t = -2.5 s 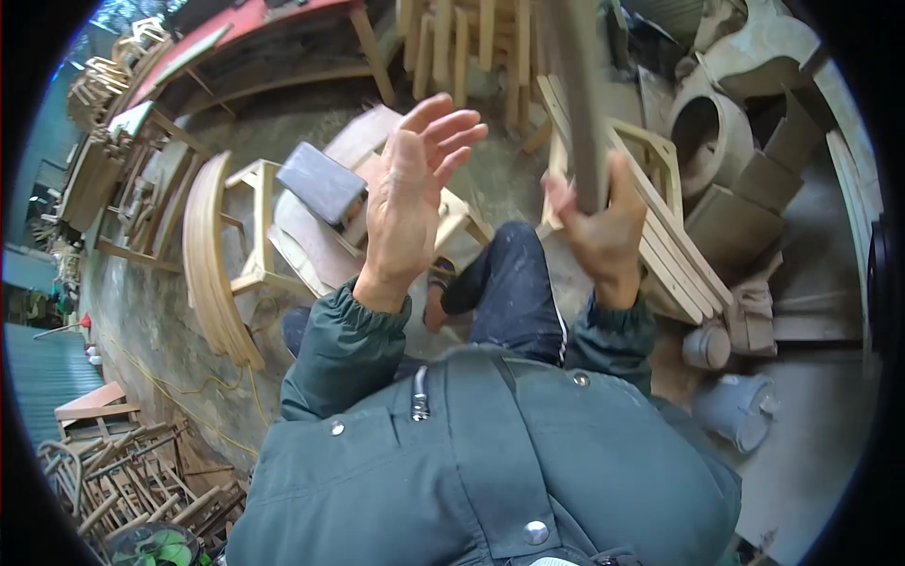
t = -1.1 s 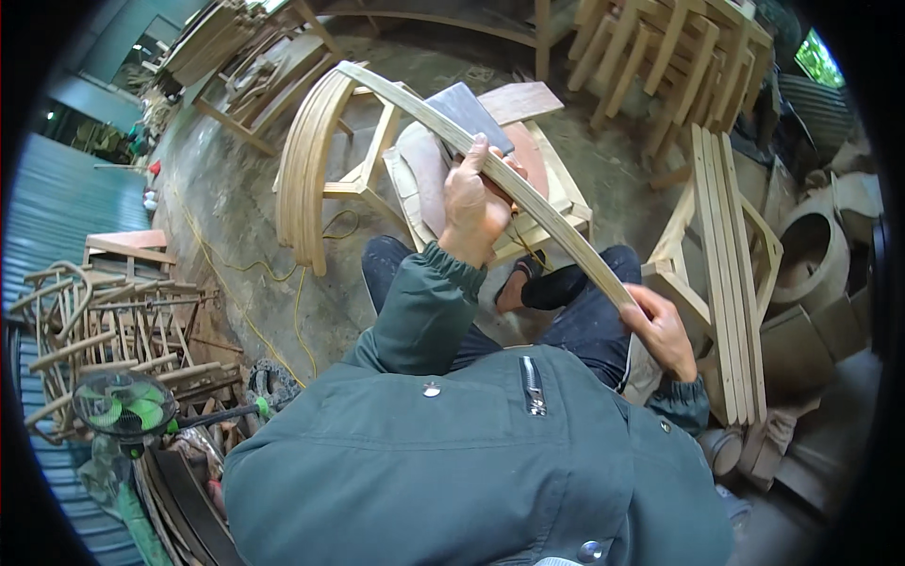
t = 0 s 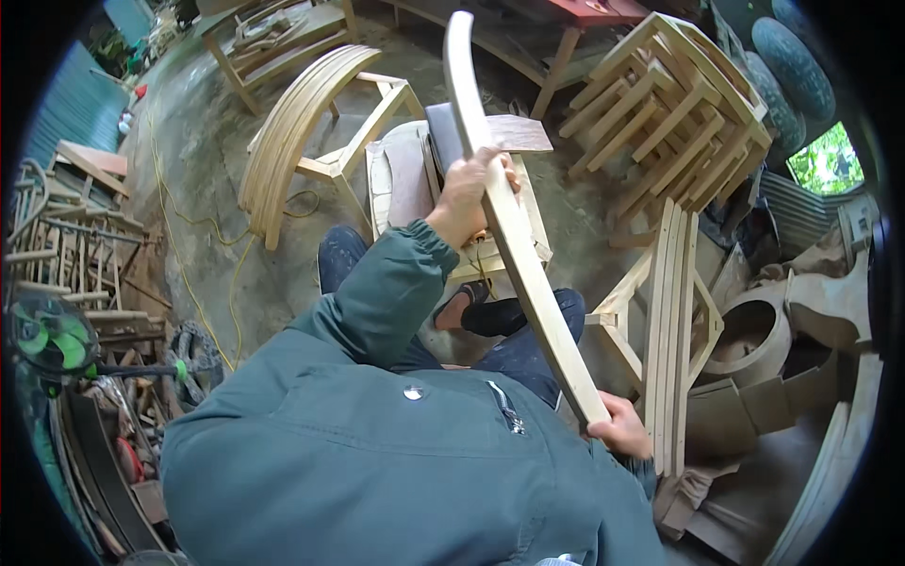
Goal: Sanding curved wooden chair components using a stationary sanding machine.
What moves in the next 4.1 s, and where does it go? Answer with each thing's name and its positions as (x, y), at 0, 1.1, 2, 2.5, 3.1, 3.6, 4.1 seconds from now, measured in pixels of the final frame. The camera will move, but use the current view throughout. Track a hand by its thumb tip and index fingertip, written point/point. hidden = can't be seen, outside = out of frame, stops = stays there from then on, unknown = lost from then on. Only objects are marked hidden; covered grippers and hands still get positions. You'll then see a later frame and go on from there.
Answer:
curved wooden chair slat: (506, 226) (530, 276) (479, 166) (459, 108) (469, 119) (494, 229) (469, 172)
left hand: (489, 137)/(493, 146) (512, 195)/(491, 155) (460, 93)/(447, 65) (450, 45)/(432, 21) (459, 73)/(443, 48) (502, 199)/(475, 158) (471, 124)/(450, 90)
right hand: (584, 429)/(577, 395) (629, 515)/(646, 481) (558, 358)/(555, 322) (510, 246)/(507, 208) (521, 249)/(517, 211) (589, 448)/(583, 413) (538, 342)/(528, 303)

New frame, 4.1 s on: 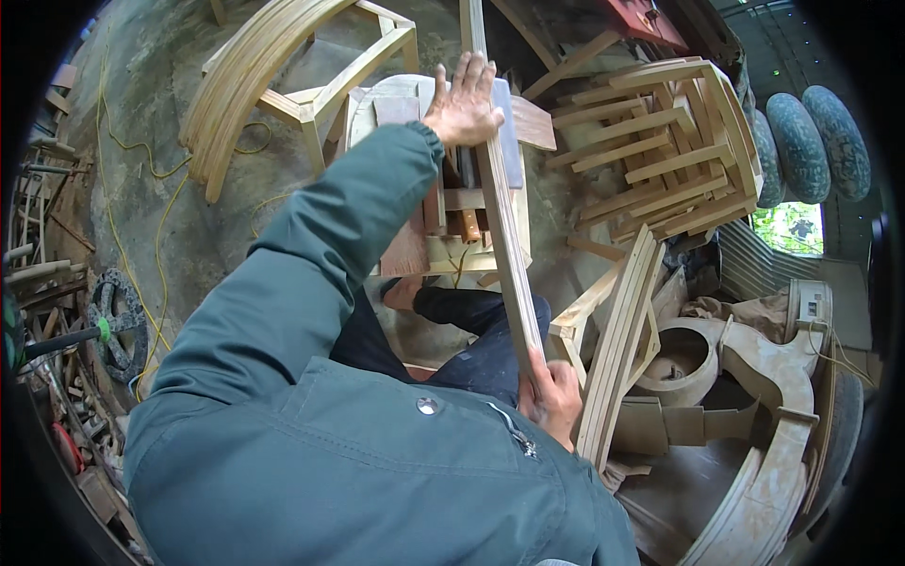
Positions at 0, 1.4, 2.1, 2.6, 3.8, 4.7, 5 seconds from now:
curved wooden chair slat: (493, 177) (477, 37) (493, 108) (520, 244) (500, 121) (557, 349) (540, 303)
left hand: (500, 112)/(487, 63) outside (503, 78)/(493, 33) (535, 269)/(521, 207) (520, 137)/(514, 109) (558, 296)/(551, 251) (538, 233)/(531, 185)
right hand: (528, 378)/(532, 346) (485, 113)/(494, 81) (508, 244)/(519, 205) (551, 451)/(558, 415) (524, 248)/(536, 194) outside/(636, 558) (593, 536)/(614, 501)

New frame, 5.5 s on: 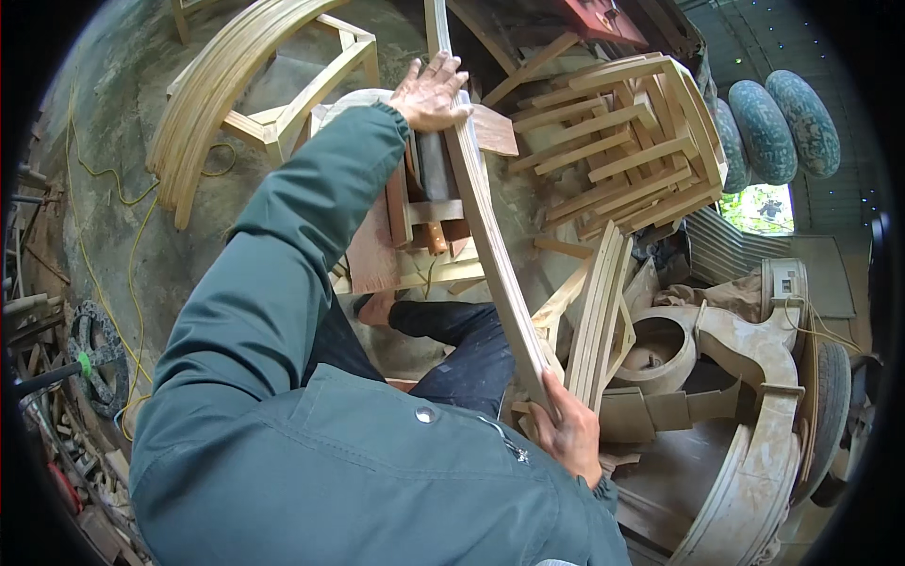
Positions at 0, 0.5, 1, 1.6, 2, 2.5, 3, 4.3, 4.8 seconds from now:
curved wooden chair slat: (474, 184) (458, 101) (461, 116) (516, 332) (509, 312) (469, 156) (443, 81) (447, 73) (439, 137)
left hand: (468, 109)/(462, 72) (471, 81)/(464, 46) (471, 101)/(465, 64) (504, 261)/(490, 202) (506, 245)/(490, 190) (464, 81)/(454, 44) (448, 48)/(429, 10) (458, 56)/(427, 35) (432, 29)/(415, 31)
right hand: (536, 408)/(550, 367) (488, 230)/(500, 192) (490, 269)/(504, 224) (599, 543)/(613, 512) (589, 528)/(602, 499) (532, 361)/(542, 320) (484, 207)/(490, 170) (458, 177)/(468, 137) (470, 304)/(496, 258)

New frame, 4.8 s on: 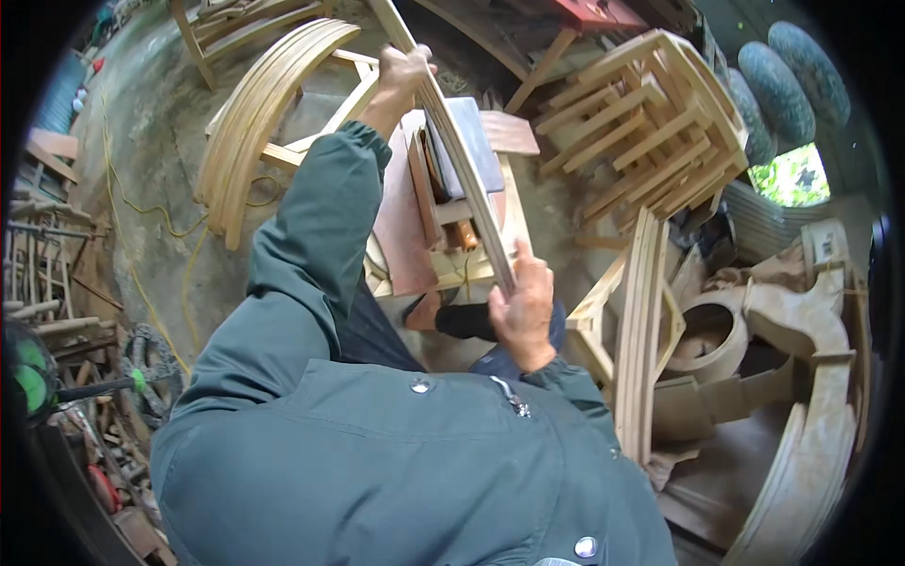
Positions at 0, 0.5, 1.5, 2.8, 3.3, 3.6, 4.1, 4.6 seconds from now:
curved wooden chair slat: (450, 139) (447, 211) (490, 291) (547, 289) (567, 341) (585, 346) (564, 332) (546, 303)
left hand: (428, 47)/(415, 51) (320, 82)/(332, 97) (257, 158)/(274, 165) (580, 350)/(588, 347) (535, 237)/(523, 197) (555, 265)/(555, 219) (532, 230)/(518, 183) unknown
right hand: (499, 288)/(517, 240) (536, 327)/(560, 293) (621, 339)/(611, 312) (646, 489)/(661, 463) (651, 527)/(668, 500) (650, 528)/(667, 503) (654, 529)/(670, 506) (651, 521)/(667, 497)

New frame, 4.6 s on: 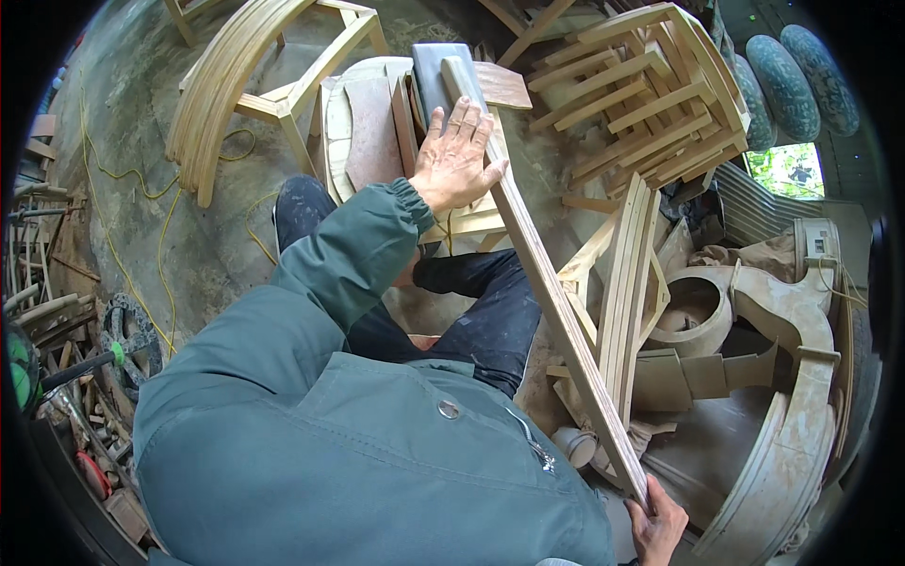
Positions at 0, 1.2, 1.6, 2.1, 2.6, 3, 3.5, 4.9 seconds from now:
curved wooden chair slat: (534, 262) (462, 109) (451, 80) (438, 48) (499, 191) (510, 274) (497, 175) (533, 293)
right hand: (634, 500)/(652, 476) (551, 333)/(572, 296) (510, 236)/(529, 202) (488, 160)/(508, 128) (561, 385)/(583, 345) (597, 479)/(614, 452) (585, 369)/(592, 332) (639, 475)/(656, 442)

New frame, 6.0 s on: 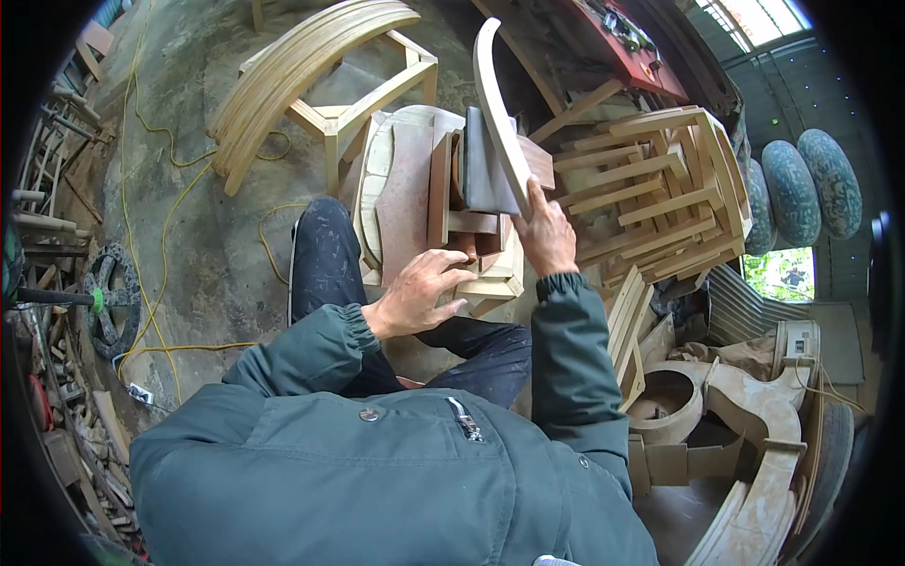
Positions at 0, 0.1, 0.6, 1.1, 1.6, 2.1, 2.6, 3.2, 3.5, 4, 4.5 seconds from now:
curved wooden chair slat: (503, 139) (508, 162) (502, 294) (518, 168) (531, 217) (563, 336) (507, 339) (504, 376) (533, 378) (551, 349) (549, 356)
left hand: (459, 304)/(475, 277) (460, 310)/(476, 283) (460, 332)/(475, 311) (439, 305)/(449, 282) (473, 315)/(481, 293) (551, 291)/(550, 300) (532, 176)/(556, 210) (481, 193)/(518, 244) (548, 308)/(542, 323) (567, 242)/(566, 259) (571, 307)/(568, 311)
right hand: (521, 219)/(536, 183) (530, 265)/(541, 219) (532, 485)/(544, 458) (516, 243)/(535, 214) (533, 309)/(550, 277) (528, 519)/(552, 493) (524, 499)/(528, 497) (576, 498)/(581, 495) (569, 467)/(572, 462) (537, 477)/(527, 463) (527, 449)/(515, 445)

